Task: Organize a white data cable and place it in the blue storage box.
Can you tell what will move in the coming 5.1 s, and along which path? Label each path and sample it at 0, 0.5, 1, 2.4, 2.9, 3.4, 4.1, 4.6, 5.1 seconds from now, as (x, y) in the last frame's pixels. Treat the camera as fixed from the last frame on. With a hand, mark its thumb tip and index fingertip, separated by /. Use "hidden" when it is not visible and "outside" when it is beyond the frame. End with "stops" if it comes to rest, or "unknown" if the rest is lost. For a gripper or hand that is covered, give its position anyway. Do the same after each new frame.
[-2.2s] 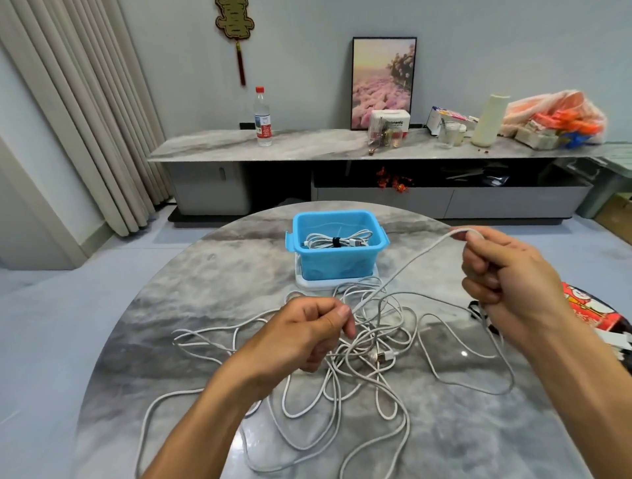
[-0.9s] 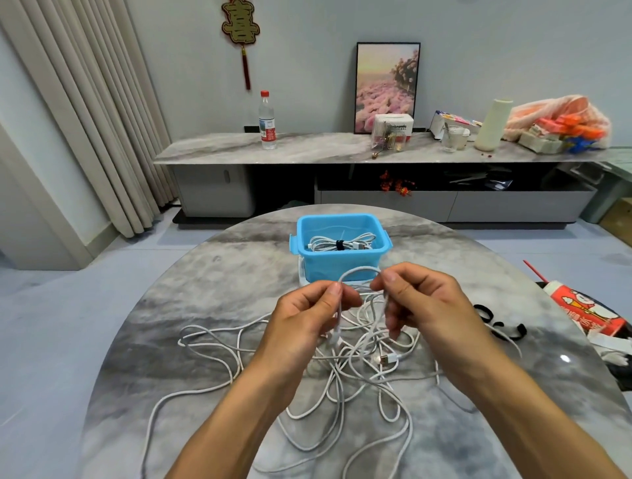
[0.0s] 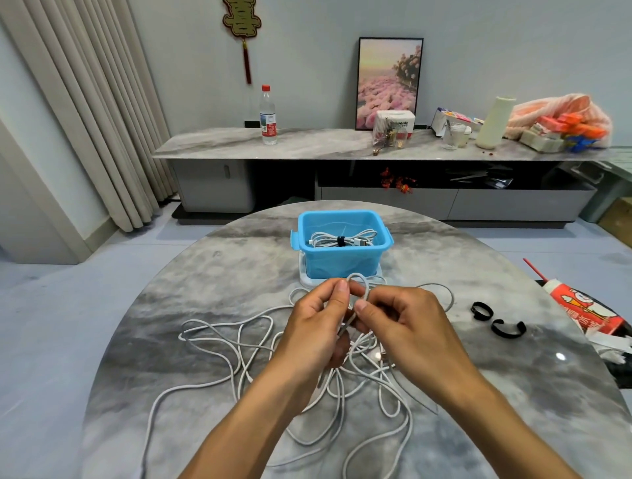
white data cable: (351, 318) (371, 327) (368, 320) (374, 305) (357, 305) (357, 308) (363, 314) (384, 325) (323, 277)
left hand: (349, 282)/(369, 291) (367, 320)/(374, 347) (365, 290)/(374, 333) (368, 294)/(381, 332) (350, 283)/(346, 328) (353, 285)/(366, 323) (372, 289)/(362, 337) (392, 296)/(401, 330) (320, 266)/(333, 290)
right hand: (356, 302)/(368, 327) (390, 294)/(380, 285) (387, 294)/(367, 268) (406, 273)/(384, 280) (370, 296)/(357, 284) (359, 301)/(380, 283) (367, 278)/(352, 291) (412, 250)/(414, 284) (322, 348)/(315, 356)

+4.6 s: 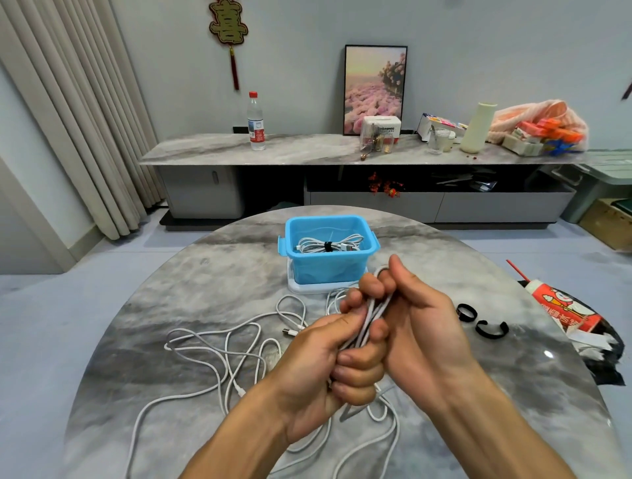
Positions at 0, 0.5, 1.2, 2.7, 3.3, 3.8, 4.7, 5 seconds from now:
white data cable: (363, 331) (305, 284) (369, 326) (330, 306) (369, 350) (393, 369) (175, 267) (193, 266)
left hand: (371, 302)/(379, 335) (301, 273)/(314, 297) (360, 322)/(361, 352) (322, 296)/(341, 322) (367, 329)/(382, 366) (398, 343)/(393, 391) (174, 244)/(182, 258) (182, 247)/(200, 262)
right hand: (390, 257)/(392, 290) (304, 355)/(299, 363) (433, 262)/(426, 279) (337, 306)/(322, 323) (380, 274)/(347, 282) (400, 260)/(387, 276) (431, 284)/(430, 297) (461, 292)/(464, 296)

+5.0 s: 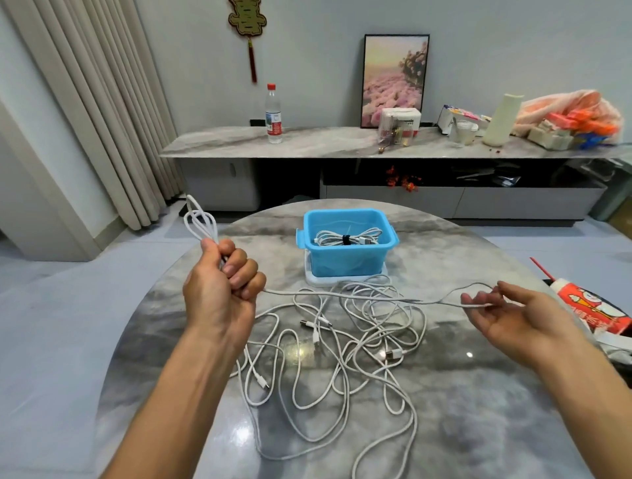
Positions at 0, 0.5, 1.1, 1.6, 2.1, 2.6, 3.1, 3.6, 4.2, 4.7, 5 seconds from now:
white data cable: (217, 255) (274, 261) (211, 249) (285, 256) (384, 312) (357, 298) (373, 310) (378, 310) (385, 325) (398, 336) (423, 340)
left hand: (208, 236)/(226, 250) (265, 236)/(281, 257) (200, 226)/(216, 241) (289, 248)/(302, 280) (386, 300)/(393, 337) (361, 285)/(371, 320) (376, 299)/(383, 328) (387, 306)/(387, 338) (389, 311)/(397, 351) (402, 316)/(413, 358) (419, 321)/(420, 364)
right hand: (485, 287)/(488, 292) (307, 398)/(298, 378) (395, 364)/(387, 322) (393, 310)/(420, 335) (432, 266)/(414, 274) (402, 271)/(384, 260) (400, 278)/(386, 265) (385, 283)/(373, 293) (396, 272)/(373, 292) (391, 271)/(393, 290) (416, 251)/(419, 284)

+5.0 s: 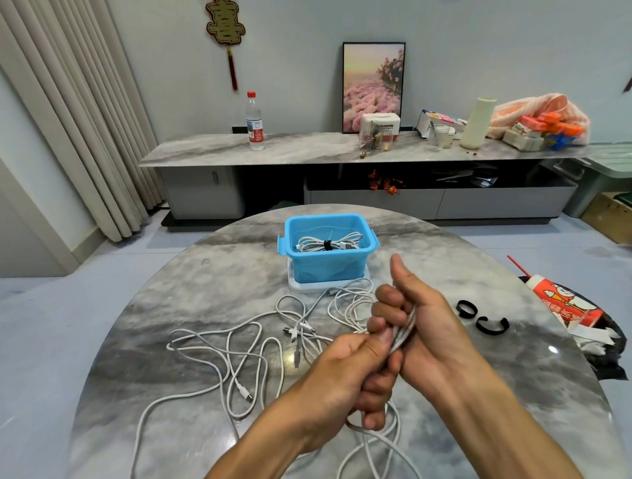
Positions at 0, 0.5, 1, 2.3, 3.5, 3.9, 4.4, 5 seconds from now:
white data cable: (395, 344) (383, 335) (251, 272) (355, 316) (337, 304) (340, 310) (350, 320) (386, 339)
left hand: (391, 326)/(392, 368) (379, 319)/(378, 358) (233, 246)/(245, 267) (363, 325)/(346, 347) (338, 293)/(354, 321) (342, 298)/(355, 326) (359, 302)/(364, 338) (393, 330)/(389, 366)
right hand: (387, 256)/(390, 289) (415, 248)/(373, 271) (314, 338)/(302, 344) (408, 258)/(396, 260) (346, 291)/(340, 324) (346, 291)/(330, 318) (365, 280)/(328, 279) (413, 246)/(402, 282)

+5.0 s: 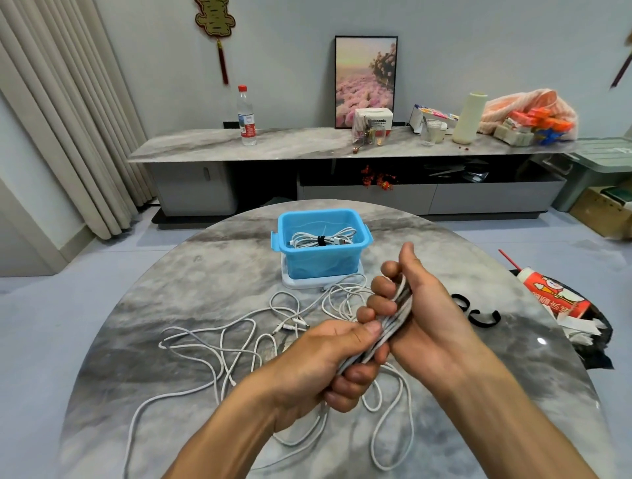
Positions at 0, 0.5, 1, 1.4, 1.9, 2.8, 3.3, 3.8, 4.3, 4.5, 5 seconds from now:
white data cable: (380, 334) (290, 281) (273, 263) (356, 307) (333, 303) (342, 309) (267, 275) (340, 310) (338, 315) (323, 317) (330, 310)
left hand: (387, 325)/(383, 361) (290, 264)/(302, 287) (282, 261)/(293, 297) (377, 323)/(371, 301) (329, 285)/(341, 335) (342, 285)/(348, 336) (269, 249)/(278, 299) (355, 314)/(340, 353) (345, 313)/(348, 347) (327, 307)/(328, 348) (343, 305)/(334, 348)
right hand: (406, 241)/(396, 277) (295, 360)/(288, 328) (386, 282)/(397, 304) (412, 258)/(391, 269) (362, 279)/(336, 267) (342, 289)/(356, 282) (335, 341)/(350, 363) (365, 284)/(366, 309) (366, 294)/(347, 314) (351, 303)/(334, 313) (382, 326)/(384, 338)

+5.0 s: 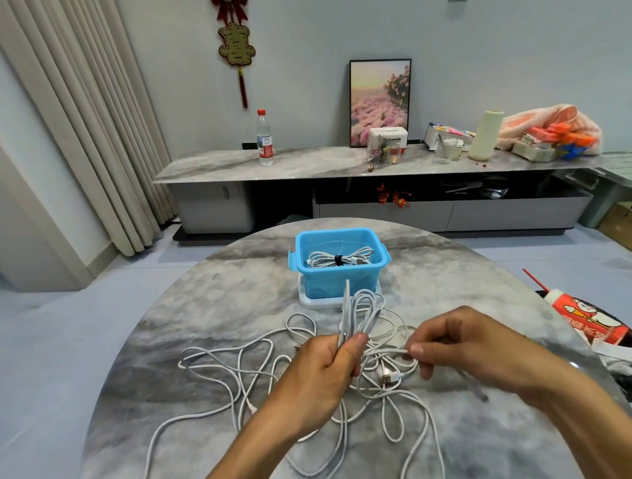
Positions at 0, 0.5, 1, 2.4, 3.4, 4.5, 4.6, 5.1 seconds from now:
white data cable: (351, 334) (355, 332) (353, 348) (438, 383) (396, 370) (363, 340) (365, 344) (362, 349)
black velcro cable tie: (515, 345) (515, 345) (515, 345) (515, 345) (515, 345) (340, 329) (346, 330) (357, 340)
left hand: (364, 330)/(355, 375) (387, 342)/(382, 370) (391, 364)/(386, 389) (445, 387)/(436, 419) (393, 356)/(406, 385) (359, 341)/(373, 363) (365, 342)/(379, 364) (350, 326)/(374, 359)
right hand: (404, 352)/(406, 365) (378, 339)/(382, 360) (372, 327)/(362, 340) (454, 261)/(455, 324) (433, 281)/(419, 305) (350, 340)/(343, 334) (352, 341)/(350, 336) (356, 341)/(370, 348)

